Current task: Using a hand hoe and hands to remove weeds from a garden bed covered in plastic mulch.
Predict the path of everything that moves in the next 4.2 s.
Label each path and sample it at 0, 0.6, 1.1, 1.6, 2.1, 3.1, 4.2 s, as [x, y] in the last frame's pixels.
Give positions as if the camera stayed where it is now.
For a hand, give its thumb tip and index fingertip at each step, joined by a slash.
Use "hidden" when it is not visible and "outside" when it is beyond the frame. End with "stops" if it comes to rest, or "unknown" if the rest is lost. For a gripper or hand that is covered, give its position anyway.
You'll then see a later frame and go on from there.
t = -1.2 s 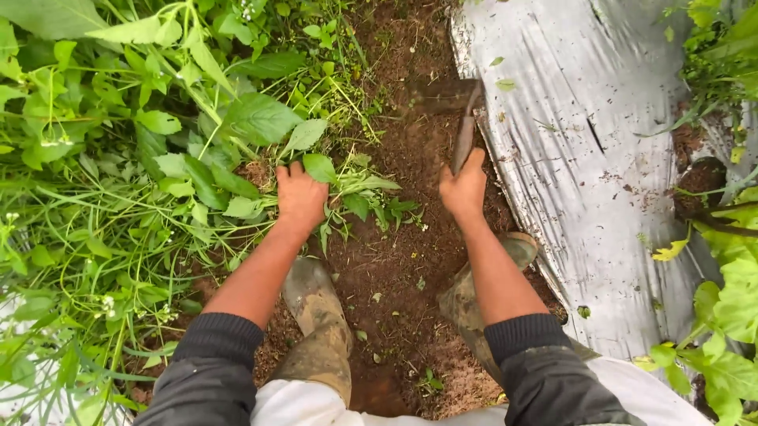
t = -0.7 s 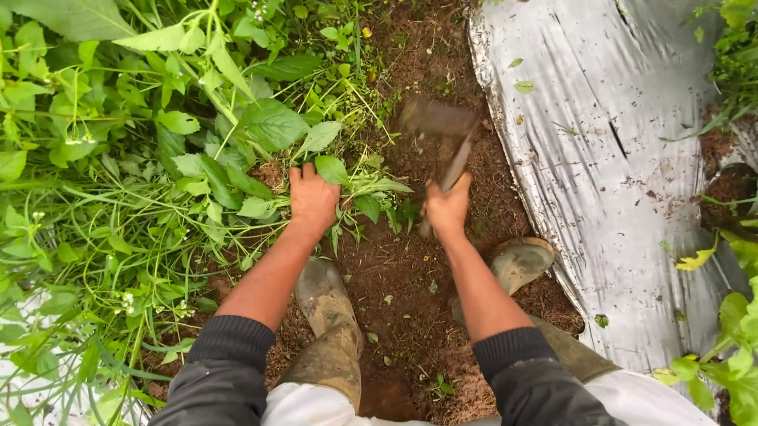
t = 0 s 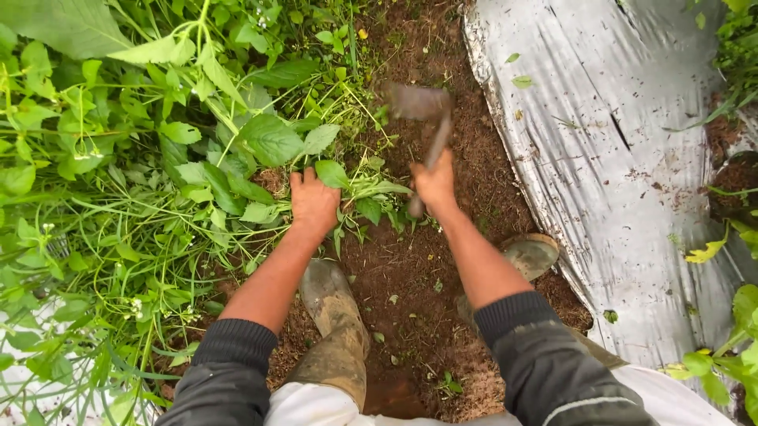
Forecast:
hand hoe with wooden handle: [442, 130] [444, 161] [436, 149] [441, 155] [440, 185] [395, 161] [419, 147]
bunch of pulled green weeds: [336, 194] [332, 196] [333, 195] [336, 200] [335, 205] [320, 201] [316, 204]
left hand: [321, 214]/[325, 191] [321, 214]/[325, 195] [323, 213]/[325, 194] [322, 214]/[323, 202] [321, 215]/[323, 204] [306, 213]/[306, 200] [304, 215]/[306, 198]
right hand: [422, 165]/[434, 154] [422, 195]/[434, 188] [417, 186]/[427, 179] [416, 187]/[428, 182] [407, 215]/[419, 209] [373, 191]/[378, 186] [393, 174]/[409, 168]

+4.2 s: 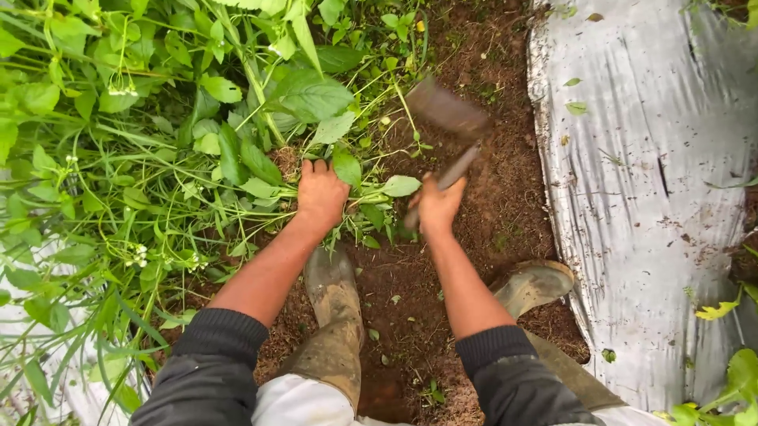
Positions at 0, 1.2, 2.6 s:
hand hoe with wooden handle: [463, 154] [490, 145] [447, 175]
right hand: [431, 176]/[447, 173] [454, 168]/[465, 163] [426, 201]/[427, 199]

